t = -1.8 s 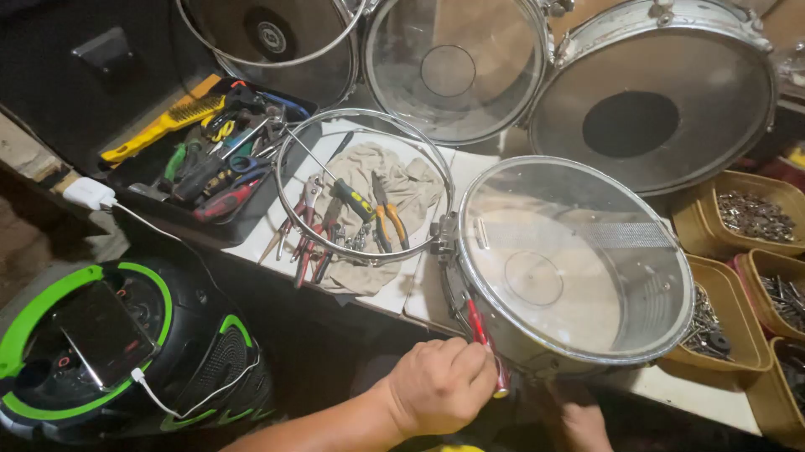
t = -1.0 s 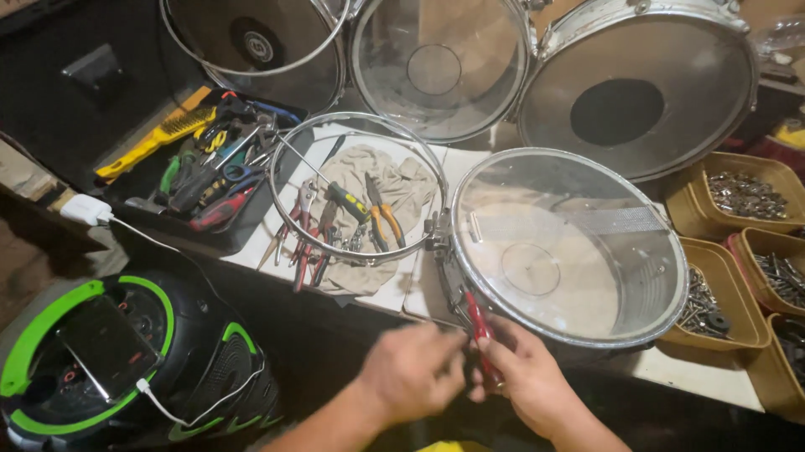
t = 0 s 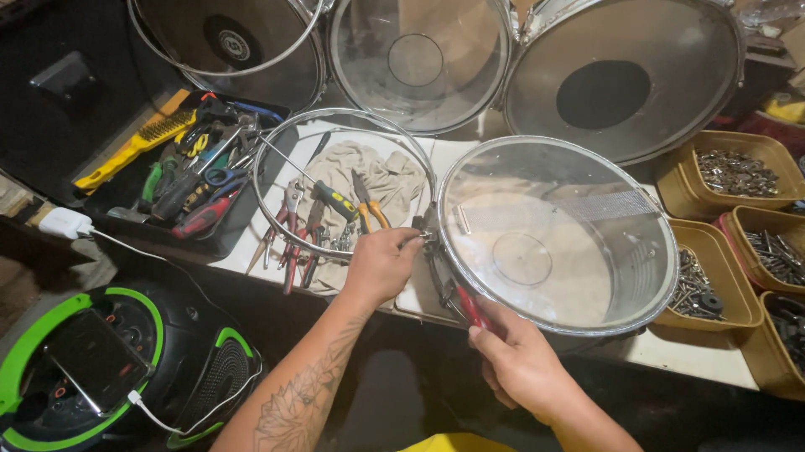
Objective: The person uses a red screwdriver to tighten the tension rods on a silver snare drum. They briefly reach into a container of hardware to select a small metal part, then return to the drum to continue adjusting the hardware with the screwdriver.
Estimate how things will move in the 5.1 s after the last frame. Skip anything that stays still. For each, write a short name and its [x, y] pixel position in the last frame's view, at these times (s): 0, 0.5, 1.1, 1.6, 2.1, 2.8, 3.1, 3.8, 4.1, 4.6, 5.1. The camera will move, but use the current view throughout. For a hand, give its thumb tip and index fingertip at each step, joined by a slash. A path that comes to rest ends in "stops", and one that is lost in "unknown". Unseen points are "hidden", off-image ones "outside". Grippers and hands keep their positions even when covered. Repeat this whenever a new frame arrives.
left hand: [420, 241]/[419, 235] [410, 246]/[399, 246] [412, 259]/[414, 249] [419, 253]/[421, 243] [426, 255]/[425, 243] [429, 254]/[431, 243] [432, 256]/[417, 233] [433, 257]/[415, 238] [433, 254]/[430, 248] [432, 255]/[421, 238] [433, 257]/[418, 238]

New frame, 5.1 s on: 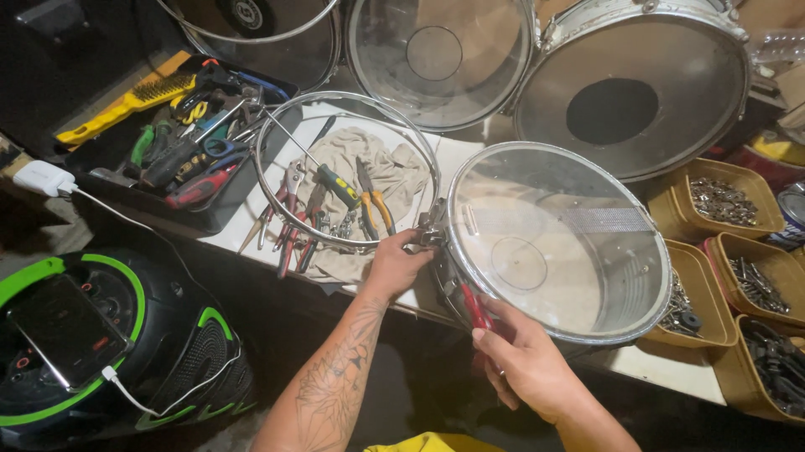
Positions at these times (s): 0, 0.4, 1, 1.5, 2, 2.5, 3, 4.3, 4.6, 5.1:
left hand: [434, 252]/[419, 232] [432, 255]/[419, 232] [418, 267]/[419, 239] [424, 266]/[424, 233] [421, 260]/[425, 231] stops

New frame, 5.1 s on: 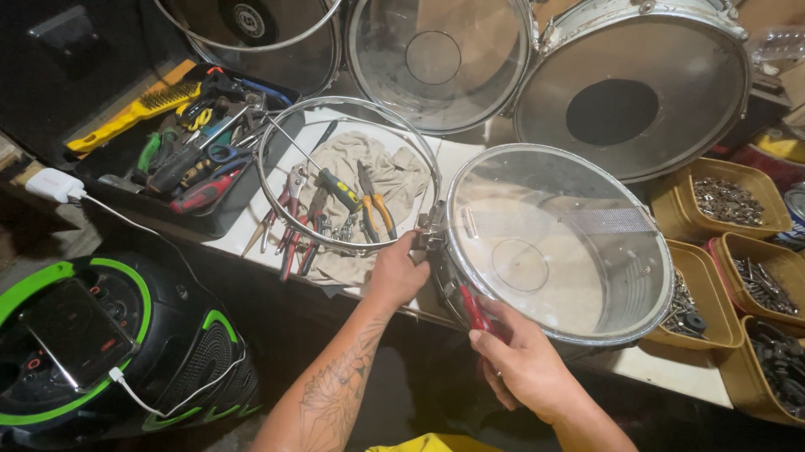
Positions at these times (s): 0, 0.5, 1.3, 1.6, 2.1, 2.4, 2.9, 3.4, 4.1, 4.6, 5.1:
red screwdriver: [474, 311] [475, 311] [474, 311] [474, 312] [474, 316] [478, 321] [480, 321] [478, 322] [490, 318] stops
silver snare drum: [556, 251] [556, 251] [556, 251] [556, 251] [556, 251] [556, 251] [556, 251] [556, 251] [528, 254] [524, 257] [531, 258]
small metal screw with black knob: [418, 254] [418, 253] [416, 253] [414, 251] [409, 246] [404, 245] [401, 252] [406, 256] [397, 286] [419, 257] [420, 253]
left hand: [425, 263]/[426, 239] [422, 262]/[428, 236] [423, 260]/[423, 238] [418, 259]/[418, 235] [410, 265]/[414, 242] [407, 265]/[408, 241] [400, 268]/[405, 246] [407, 272]/[406, 249] [398, 297]/[405, 277] [424, 267]/[423, 243] [435, 260]/[425, 239]
right hand: [474, 334]/[463, 300] [473, 333]/[463, 301] [474, 333]/[467, 302] [473, 332]/[464, 302] [469, 339]/[470, 309] [468, 355]/[478, 313] [477, 350]/[480, 316] [473, 348]/[478, 314] [493, 351]/[496, 310] stops

